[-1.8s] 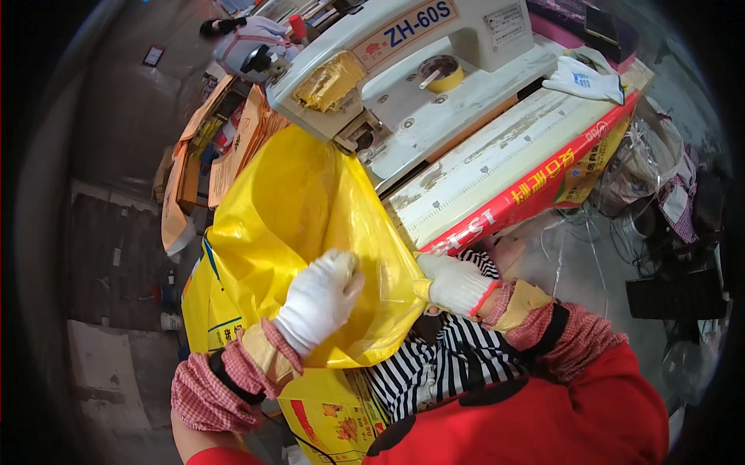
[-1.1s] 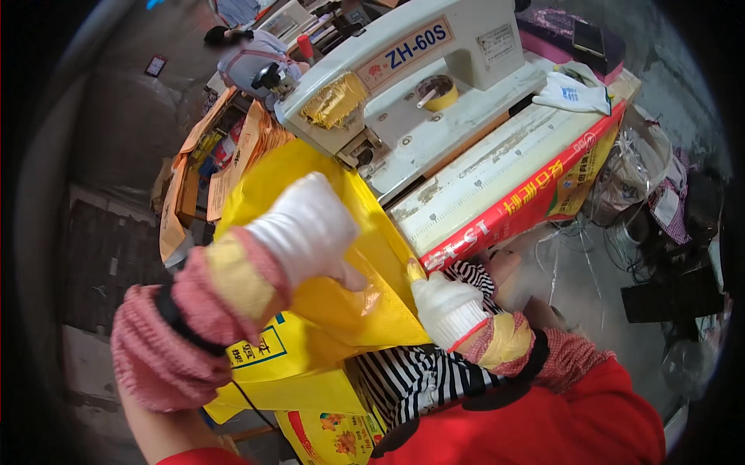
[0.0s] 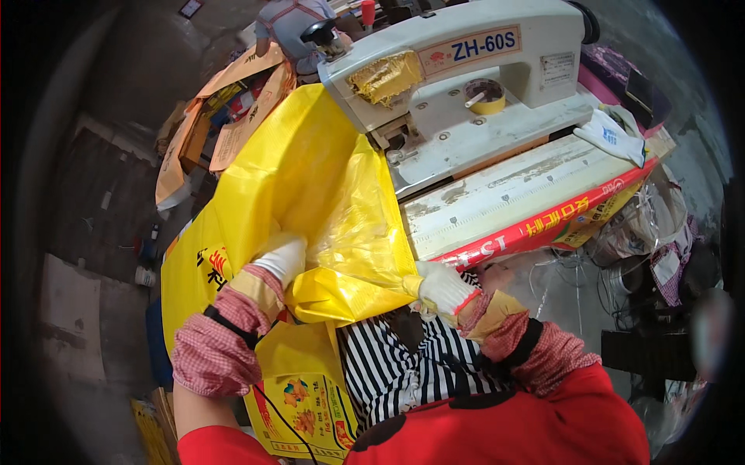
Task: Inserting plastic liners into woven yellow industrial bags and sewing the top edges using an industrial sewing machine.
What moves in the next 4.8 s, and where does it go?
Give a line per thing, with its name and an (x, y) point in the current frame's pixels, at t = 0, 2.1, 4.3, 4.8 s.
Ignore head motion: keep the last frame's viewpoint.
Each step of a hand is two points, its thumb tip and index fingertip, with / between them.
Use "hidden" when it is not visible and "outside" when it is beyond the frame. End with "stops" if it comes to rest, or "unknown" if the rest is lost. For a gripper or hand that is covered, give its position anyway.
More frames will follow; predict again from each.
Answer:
yellow woven bag: (285, 215) (209, 303) (222, 354) (244, 442)
left hand: (302, 248)/(304, 237) (143, 339)/(111, 315) (271, 443)/(269, 430) outside
right hand: (400, 282)/(395, 283) (290, 230)/(294, 223) (280, 261)/(274, 263) (279, 339)/(283, 342)

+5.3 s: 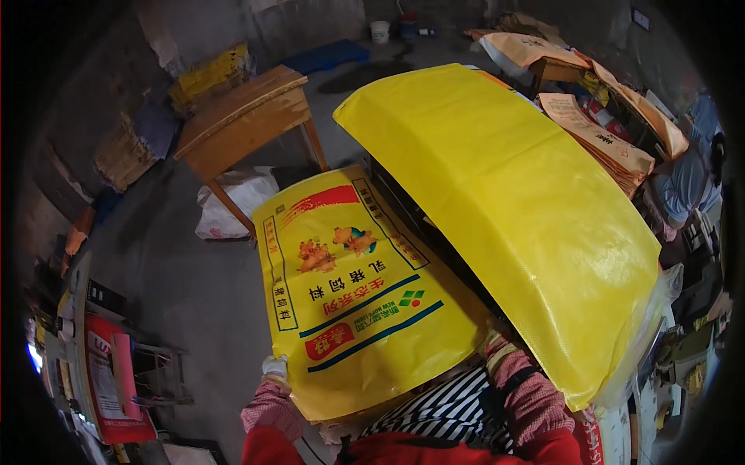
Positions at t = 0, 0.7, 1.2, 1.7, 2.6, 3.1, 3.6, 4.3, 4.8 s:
yellow woven bag: (349, 291) (386, 301) stops
yellow woven bag: (512, 203) (512, 203) (553, 230) (566, 227) (537, 211) (520, 237) (538, 242) (537, 250) (541, 272)
clear plastic liner: (646, 325) (646, 325) (649, 336) (641, 349) (609, 356) (590, 325) (601, 317) (587, 334) (609, 346)
left hand: (283, 357)/(279, 362) (287, 394)/(288, 385) (506, 305)/(501, 297) (626, 343)/(615, 345) (629, 380)/(650, 374) (662, 257)/(667, 248) (707, 234)/(708, 229) (720, 227)/(719, 221) (716, 239)/(714, 231)
right hand: (471, 308)/(466, 313) (472, 397)/(466, 374) (589, 382)/(601, 377) (579, 411)/(583, 404) (631, 301)/(634, 282) (611, 310)/(605, 296) (535, 334)/(528, 321) (616, 421)/(627, 416) (604, 389)/(604, 380)

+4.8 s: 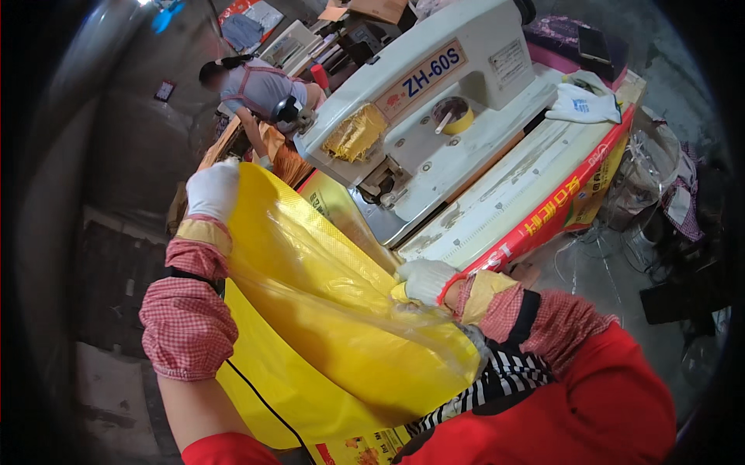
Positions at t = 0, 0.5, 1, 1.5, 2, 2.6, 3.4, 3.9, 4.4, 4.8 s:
yellow woven bag: (332, 325) (356, 320) (375, 315) (360, 301) (346, 297) (330, 264) (320, 299) (330, 314) (343, 333) (325, 325)
clear plastic liner: (355, 296) (393, 294) (401, 303) (378, 279) (390, 262) (384, 272) (281, 299) (351, 314) (374, 325) (392, 326)
left hand: (226, 172)/(225, 170) (327, 195)/(326, 185) (356, 198)/(359, 188) (314, 166)/(314, 161) (344, 207)/(343, 200) (412, 342)/(424, 341) (328, 398)/(321, 385) outside (431, 463)/(423, 457) outside
right hand: (394, 298)/(397, 283) (429, 345)/(430, 335) (495, 337)/(484, 319) (442, 294)/(436, 281) (387, 225)/(389, 222) (374, 218)/(371, 214) (386, 235)/(384, 229) (387, 263)/(390, 256) (450, 253)/(439, 245) (399, 355)/(394, 350)

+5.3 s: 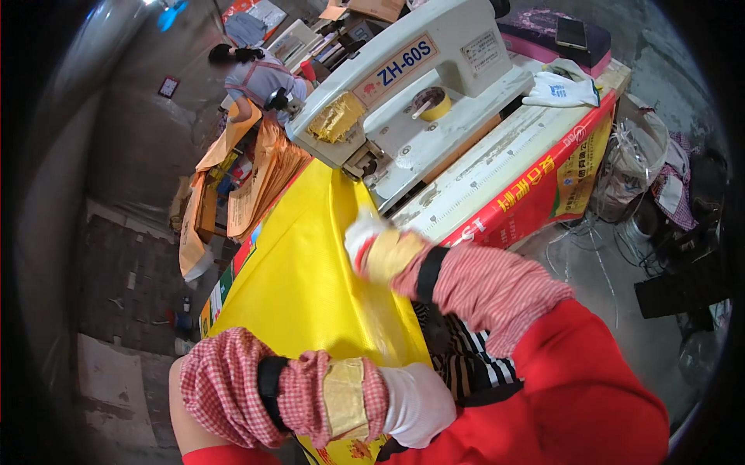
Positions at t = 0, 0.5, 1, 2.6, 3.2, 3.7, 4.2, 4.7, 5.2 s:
yellow woven bag: (309, 279) (309, 286) (317, 274) (301, 221) (270, 226) (221, 331) (252, 356) outside outside
clear plastic liner: (378, 302) (372, 281) hidden hidden hidden hidden hidden hidden hidden
left hand: (423, 435)/(411, 419) (419, 429)/(412, 418) (432, 429)/(426, 416) (389, 291)/(383, 291) (326, 226)/(323, 222) (198, 413)/(180, 409) (322, 397)/(312, 392) outside outside
right hand: (369, 262)/(369, 255) (375, 208)/(373, 210) (380, 228)/(381, 215) (392, 219)/(381, 217) (352, 237)/(352, 209) (293, 337)/(294, 325) (333, 355)/(327, 351) (372, 385)/(336, 372) (375, 420)/(368, 414)

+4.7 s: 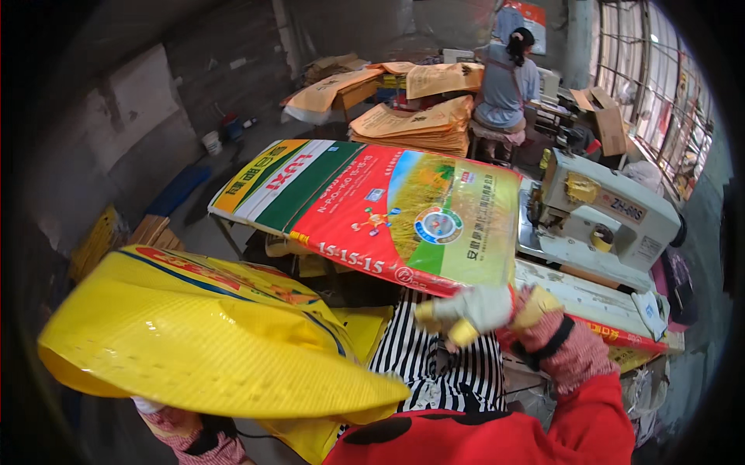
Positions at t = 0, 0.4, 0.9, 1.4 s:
yellow woven bag: (215, 331) (219, 291) (261, 256) (200, 303)
left hand: (166, 371)/(156, 356) (109, 286)/(99, 265) (137, 228)/(143, 225) (179, 421)/(179, 417)
right hand: (448, 346)/(418, 310) (386, 372)/(377, 362) (398, 183)/(393, 179) (319, 266)/(321, 262)

